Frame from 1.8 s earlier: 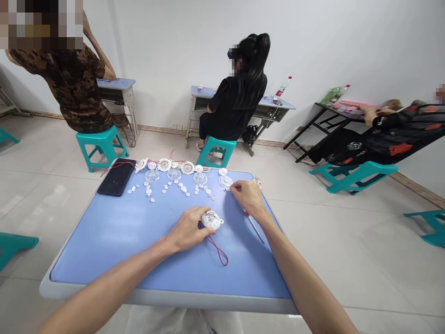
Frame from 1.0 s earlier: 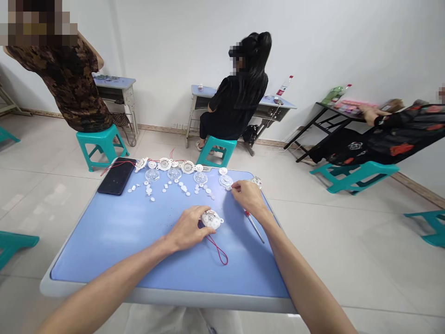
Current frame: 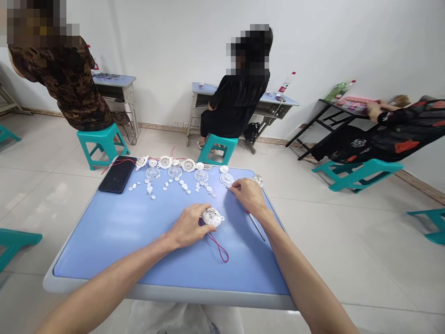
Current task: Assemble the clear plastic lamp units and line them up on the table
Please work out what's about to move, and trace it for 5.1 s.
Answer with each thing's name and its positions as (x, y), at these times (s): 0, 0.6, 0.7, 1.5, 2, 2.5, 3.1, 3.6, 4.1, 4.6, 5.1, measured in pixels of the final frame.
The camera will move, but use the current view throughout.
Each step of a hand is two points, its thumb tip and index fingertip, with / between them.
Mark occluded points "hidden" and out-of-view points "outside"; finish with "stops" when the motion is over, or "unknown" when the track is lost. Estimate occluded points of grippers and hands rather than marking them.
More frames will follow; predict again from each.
left hand: (216, 229)/(215, 210) (215, 229)/(216, 210) (216, 229)/(216, 211) (216, 229)/(215, 213) (217, 230)/(216, 215) (217, 231)/(217, 215) (216, 230)/(218, 212) (218, 228)/(221, 214) (217, 230)/(220, 217) stops
right hand: (231, 188)/(232, 189) (233, 192)/(230, 194) (232, 198)/(229, 200) (220, 222)/(216, 217) (221, 223)/(216, 218) (222, 223)/(215, 218) (221, 224)/(217, 217) (224, 222)/(220, 216) (223, 224)/(221, 217) (221, 223)/(216, 217) (220, 223)/(213, 220)

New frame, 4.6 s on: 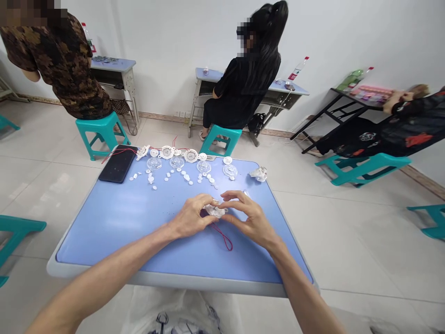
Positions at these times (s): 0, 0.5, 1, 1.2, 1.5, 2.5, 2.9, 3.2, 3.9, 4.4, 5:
right hand: (223, 214)/(218, 208) (221, 214)/(215, 211) (220, 214)/(215, 211) (220, 214)/(217, 212) (219, 214)/(217, 211) (241, 183)/(240, 180) (236, 183)/(236, 182) stops

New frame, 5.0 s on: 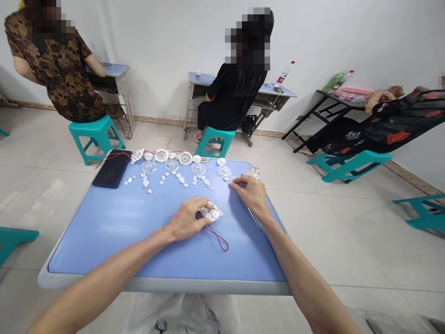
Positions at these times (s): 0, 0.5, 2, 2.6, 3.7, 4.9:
right hand: (231, 183)/(232, 183) (232, 182)/(233, 182) (217, 215)/(212, 211) (216, 218)/(212, 210) (220, 217)/(213, 213) (221, 216)/(215, 212)

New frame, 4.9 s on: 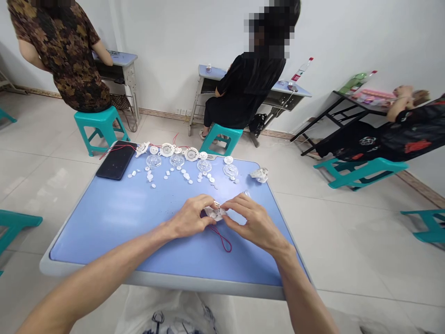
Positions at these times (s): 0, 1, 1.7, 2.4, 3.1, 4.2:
screwdriver with clear and red handle: hidden (261, 223) (261, 223) (261, 223) (258, 237) (247, 278)
right hand: (226, 214)/(219, 210) (242, 186)/(240, 184) (241, 185)/(239, 183) (250, 192)/(249, 188) (247, 214)/(244, 215) (235, 277)/(232, 278)

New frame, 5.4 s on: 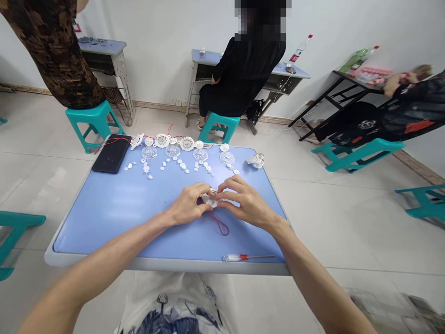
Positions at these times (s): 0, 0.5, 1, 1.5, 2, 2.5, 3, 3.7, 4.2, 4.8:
right hand: (220, 200)/(213, 201) (216, 201)/(213, 202) (215, 201)/(214, 201) (217, 203)/(215, 202) (217, 200)/(216, 202) (228, 191)/(227, 191) (240, 174)/(240, 173) stops

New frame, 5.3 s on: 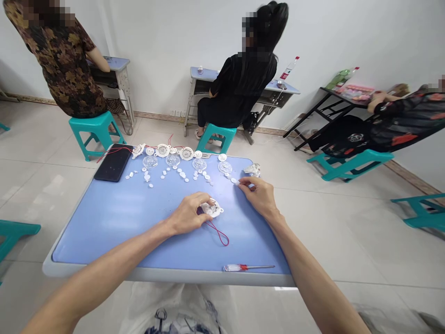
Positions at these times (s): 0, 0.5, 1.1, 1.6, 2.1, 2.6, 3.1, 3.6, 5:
right hand: (240, 184)/(238, 182) (241, 191)/(239, 191) (215, 215)/(215, 212) (216, 213)/(213, 211) (217, 214)/(213, 211) (218, 213)/(212, 211) (218, 212)/(213, 211) (216, 212)/(214, 211) (240, 188)/(241, 186)

